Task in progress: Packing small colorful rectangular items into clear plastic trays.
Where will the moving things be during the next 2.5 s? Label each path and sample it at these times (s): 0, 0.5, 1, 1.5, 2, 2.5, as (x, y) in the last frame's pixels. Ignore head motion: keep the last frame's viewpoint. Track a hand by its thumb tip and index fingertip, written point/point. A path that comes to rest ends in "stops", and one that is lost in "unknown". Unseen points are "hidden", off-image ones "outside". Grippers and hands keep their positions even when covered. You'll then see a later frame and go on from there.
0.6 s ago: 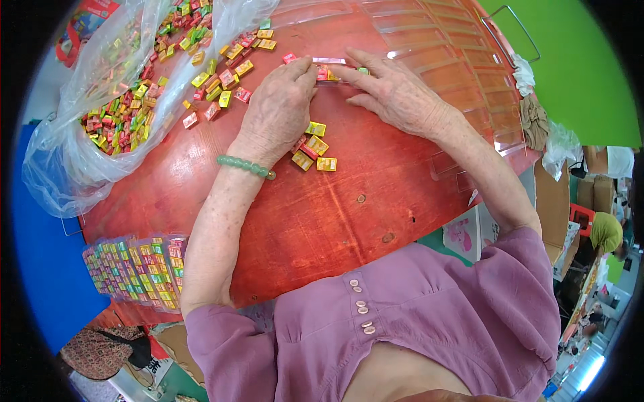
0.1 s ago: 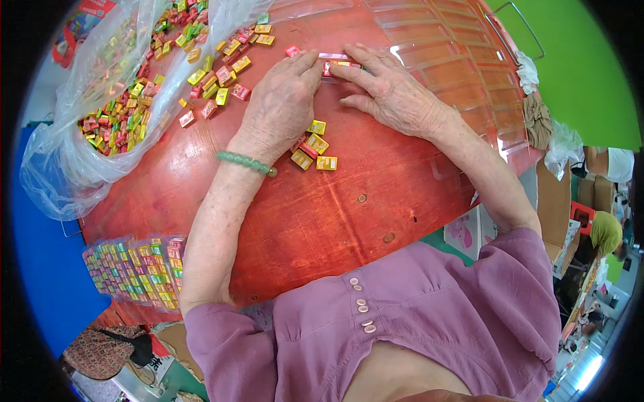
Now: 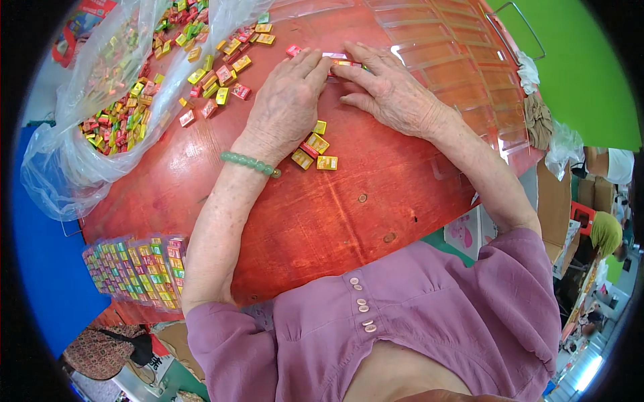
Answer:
clear plastic tray filled with colorful rectangular items: (333, 67) (331, 66) (361, 62) (300, 153) (223, 278) (225, 266)
left hand: (318, 87)/(325, 60) (317, 87)/(324, 49) (339, 69)/(338, 64) (284, 189)/(273, 179) (242, 295)/(206, 288) (213, 293)/(186, 288)
right hand: (348, 99)/(332, 63) (353, 96)/(338, 58) (376, 71)/(360, 51) (338, 135)/(306, 130) (249, 250)/(225, 267) (248, 251)/(224, 258)

